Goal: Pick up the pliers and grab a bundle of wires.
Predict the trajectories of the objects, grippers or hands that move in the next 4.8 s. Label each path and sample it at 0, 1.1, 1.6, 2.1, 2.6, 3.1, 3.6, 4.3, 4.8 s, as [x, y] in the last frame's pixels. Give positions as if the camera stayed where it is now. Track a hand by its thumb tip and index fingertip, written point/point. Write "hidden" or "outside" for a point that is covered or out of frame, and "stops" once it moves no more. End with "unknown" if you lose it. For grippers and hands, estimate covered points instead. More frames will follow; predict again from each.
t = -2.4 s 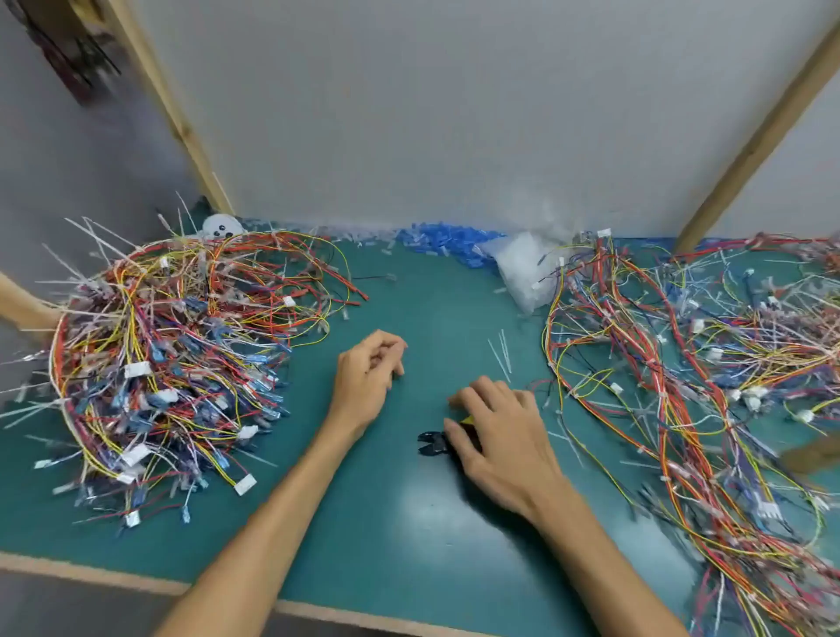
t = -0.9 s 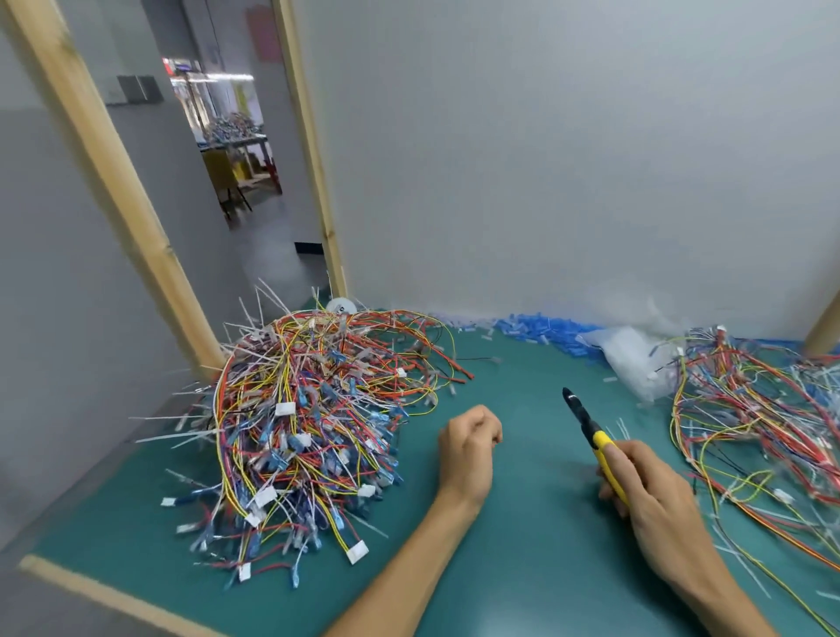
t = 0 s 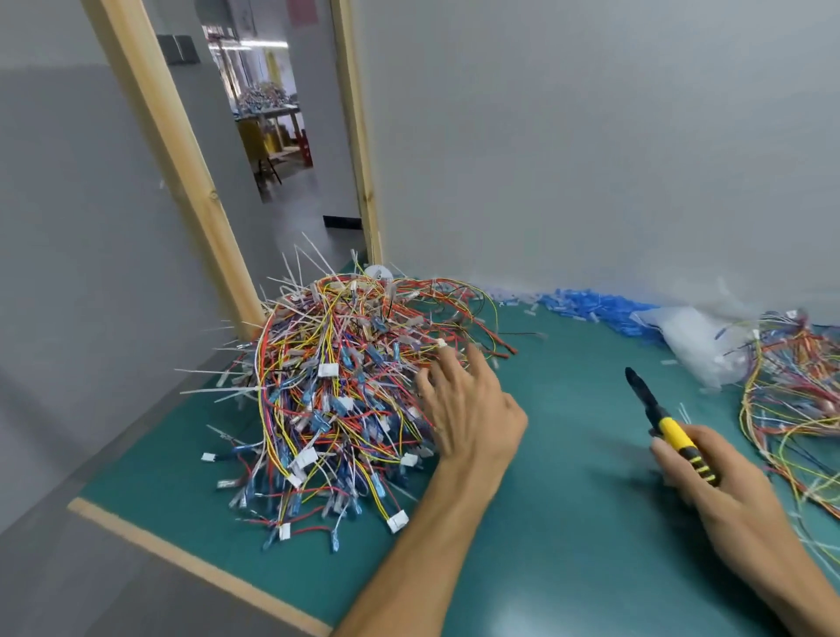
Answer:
yellow-handled black cutting pliers: [669, 427] [704, 439] [674, 443] [659, 444] [692, 431] [817, 428] [796, 471] [813, 458] outside
zip-tied multicolored wire bundle: hidden hidden hidden hidden [452, 258] [564, 184] [697, 421] [679, 442] [765, 430]
left hand: [495, 397]/[473, 361] [382, 230]/[394, 228] [353, 270]/[352, 278] [429, 287]/[424, 252] [436, 245]/[422, 220] [623, 58]/[584, 85] [741, 381]/[734, 361] [602, 491]/[546, 370] [586, 422]/[619, 352]
right hand: [656, 447]/[655, 443] [655, 454]/[686, 453] [640, 470]/[677, 464] [627, 469]/[674, 463] [661, 446]/[702, 459] [779, 430]/[810, 462] [712, 449]/[766, 452] [750, 445]/[798, 437] outside

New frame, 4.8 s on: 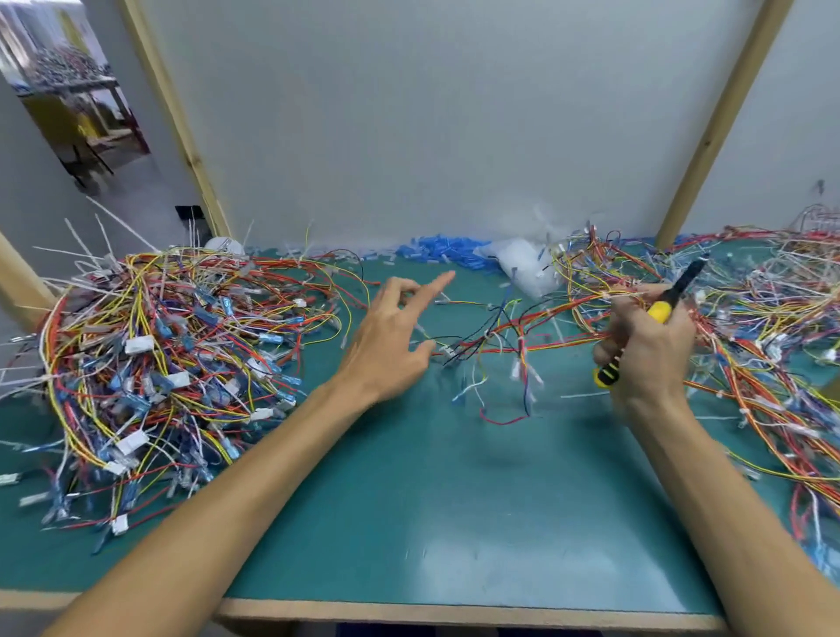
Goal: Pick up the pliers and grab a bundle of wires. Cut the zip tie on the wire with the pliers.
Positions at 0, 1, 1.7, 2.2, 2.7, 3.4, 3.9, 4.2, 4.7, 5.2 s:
yellow-handled black cutting pliers: [658, 313] [573, 351] [574, 381] [557, 352] [558, 375] [557, 383] [567, 359] [583, 333] [558, 341] [545, 358]
zip-tied multicolored wire bundle: [558, 313] [516, 311] [504, 351] [495, 381] [500, 372] [502, 380] [492, 395] [492, 405] [494, 422] [497, 436]
left hand: [432, 342]/[447, 272] [326, 259]/[365, 277] [402, 286]/[406, 280] [407, 288]/[421, 266] [411, 294]/[400, 278] [383, 288]/[384, 287] [413, 300]/[403, 265] [436, 308]/[419, 270] [462, 331]/[472, 298] [496, 364]/[491, 340]
right hand: [615, 296]/[637, 300] [544, 351]/[518, 338] [528, 392]/[486, 352] [544, 388]/[496, 327] [537, 387]/[478, 371] [519, 396]/[476, 397] [547, 380]/[518, 361] [545, 331]/[542, 322] [521, 329]/[506, 321] [506, 354]/[512, 365]

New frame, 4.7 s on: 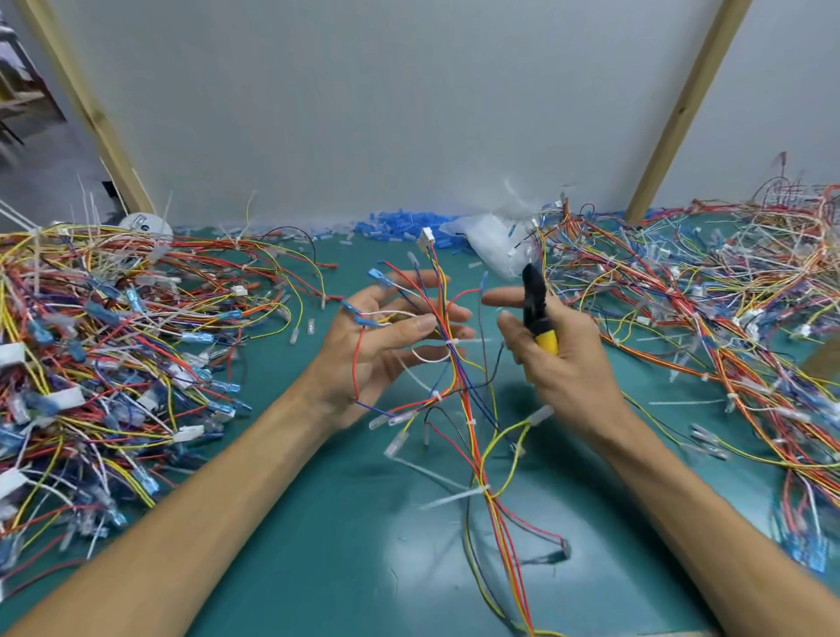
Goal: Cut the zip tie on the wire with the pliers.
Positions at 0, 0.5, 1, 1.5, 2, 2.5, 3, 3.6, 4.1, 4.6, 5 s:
yellow-handled black cutting pliers: [541, 328] [527, 349] [528, 342] [576, 314] [611, 306] [596, 300] [532, 348] [535, 369] [527, 368] [542, 376] [551, 347]
zip-tied multicolored wire bundle: [472, 427] [475, 441] [476, 449] [512, 433] [539, 434] [530, 440] [434, 358] [444, 354] [441, 313] [435, 344] [411, 371]
left hand: [432, 322]/[442, 282] [472, 359]/[465, 330] [454, 360]/[458, 338] [430, 338]/[444, 318] [492, 373]/[476, 382] [536, 452]/[544, 440] [385, 281]/[379, 262] [365, 284]/[341, 262] [376, 292]/[357, 280] [379, 299]/[365, 260] [398, 328]/[424, 299]
right hand: [499, 316]/[482, 307] [483, 346]/[490, 357] [495, 346]/[506, 351] [531, 298]/[537, 316] [572, 281]/[575, 300] [555, 279]/[559, 296] [487, 324]/[473, 354] [480, 378]/[472, 385] [477, 361]/[494, 350] [496, 330]/[504, 373] [517, 301]/[505, 323]

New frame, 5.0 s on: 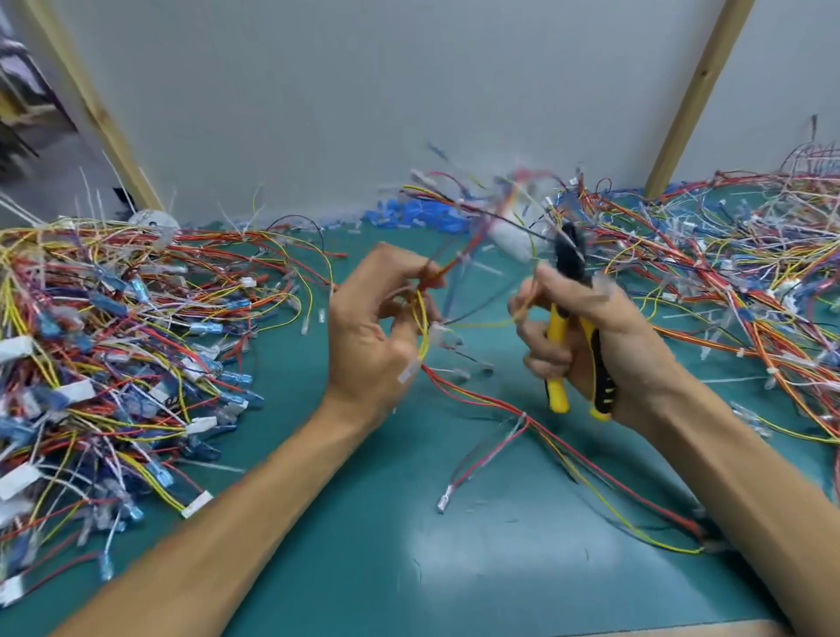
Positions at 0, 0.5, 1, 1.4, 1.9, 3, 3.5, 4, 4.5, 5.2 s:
yellow-handled black cutting pliers: [575, 323] [593, 302] [548, 318] [544, 327] [550, 313] [571, 327] [513, 243] [482, 306] [491, 302] [472, 320]
zip-tied multicolored wire bundle: [427, 355] [457, 338] [490, 329] [441, 332] [402, 367] [395, 375] [405, 370] [416, 377] [429, 380] [429, 398]
left hand: [412, 311]/[438, 277] [415, 315]/[443, 282] [491, 303]/[490, 293] [452, 281]/[448, 282] [328, 212]/[343, 224] [346, 229]/[349, 237] [373, 259]/[374, 250] [374, 288]/[370, 285] [401, 302]/[392, 294] [411, 308]/[401, 305]
right hand: [537, 276]/[525, 301] [538, 287]/[538, 263] [492, 324]/[491, 294] [492, 322]/[501, 301] [505, 333]/[495, 327] [534, 273]/[538, 301] [479, 252]/[483, 258] [447, 319]/[479, 321] [459, 318]/[477, 303] [449, 339]/[461, 319]

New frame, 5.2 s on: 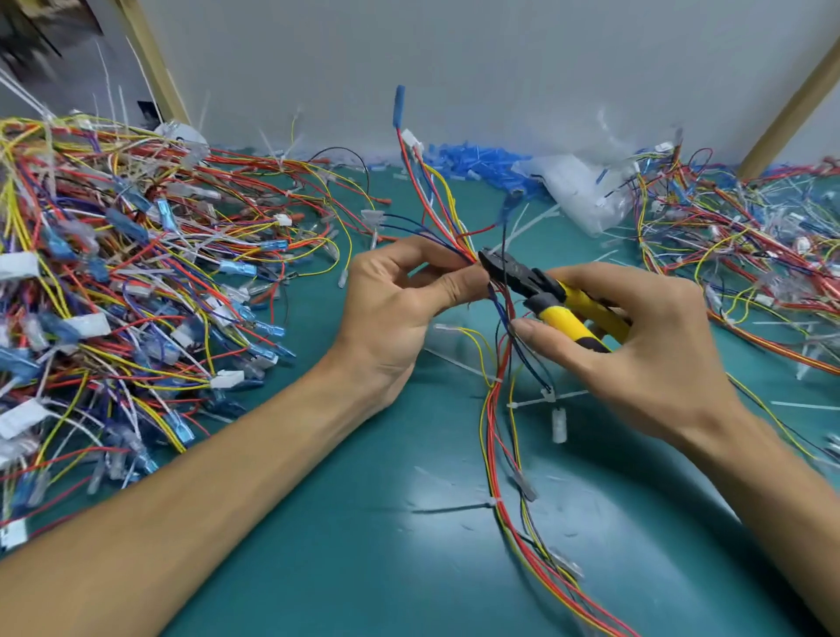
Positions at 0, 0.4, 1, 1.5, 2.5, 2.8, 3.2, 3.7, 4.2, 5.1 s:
yellow-handled black cutting pliers: [554, 301] [553, 311] [546, 312] [550, 310] [555, 316] [553, 321] [557, 316] [554, 321] [554, 328] [559, 328]
zip-tied multicolored wire bundle: [495, 387] [500, 392] [510, 402] [508, 395] [510, 404] stops
left hand: [486, 278]/[476, 272] [497, 290]/[492, 286] [465, 255]/[491, 283] [470, 252]/[472, 310] [474, 254]/[481, 326] [480, 256]/[483, 329] [467, 253]/[476, 334] [470, 254]/[481, 333] [483, 262]/[482, 333] [472, 258]/[482, 329]
right hand: [525, 321]/[536, 298] [515, 329]/[517, 303] [519, 334]/[526, 294] [517, 332]/[549, 306] [522, 333]/[558, 317] [519, 338]/[575, 336] [522, 336]/[564, 318] [515, 348]/[570, 338] [527, 344]/[571, 349] [528, 347]/[564, 343]

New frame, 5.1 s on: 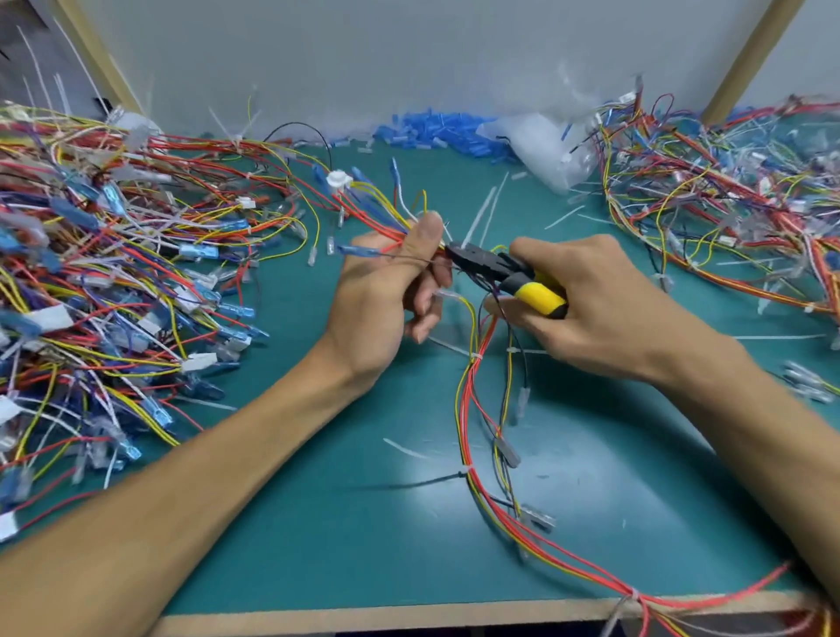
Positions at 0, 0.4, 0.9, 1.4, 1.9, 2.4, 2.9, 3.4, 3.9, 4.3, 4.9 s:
yellow-handled black cutting pliers: [521, 281] [521, 285] [544, 251] [623, 182] [628, 196] [624, 202] [555, 238] [549, 239] [537, 245] [543, 255] [492, 338]
zip-tied multicolored wire bundle: [474, 361] [479, 362] [479, 350] [468, 345] [470, 343] [470, 340] [461, 342] [453, 344] [465, 341] [462, 339] [452, 361]
left hand: [430, 219]/[442, 288] [433, 229]/[437, 297] [418, 208]/[435, 274] [398, 196]/[417, 250] [398, 188]/[438, 209] [451, 245]/[428, 164] [445, 229]/[416, 175] [433, 247]/[406, 162] [449, 241]/[411, 171] [443, 234]/[405, 174] [443, 218]/[415, 189]
right hand: [493, 303]/[526, 296] [517, 301]/[532, 312] [512, 262]/[555, 278] [573, 199]/[605, 235] [607, 196]/[570, 199] [582, 205]/[557, 221] [523, 272]/[546, 274] [512, 267]/[530, 258] [534, 268]/[540, 223] [511, 289]/[500, 264] [491, 353]/[457, 312]

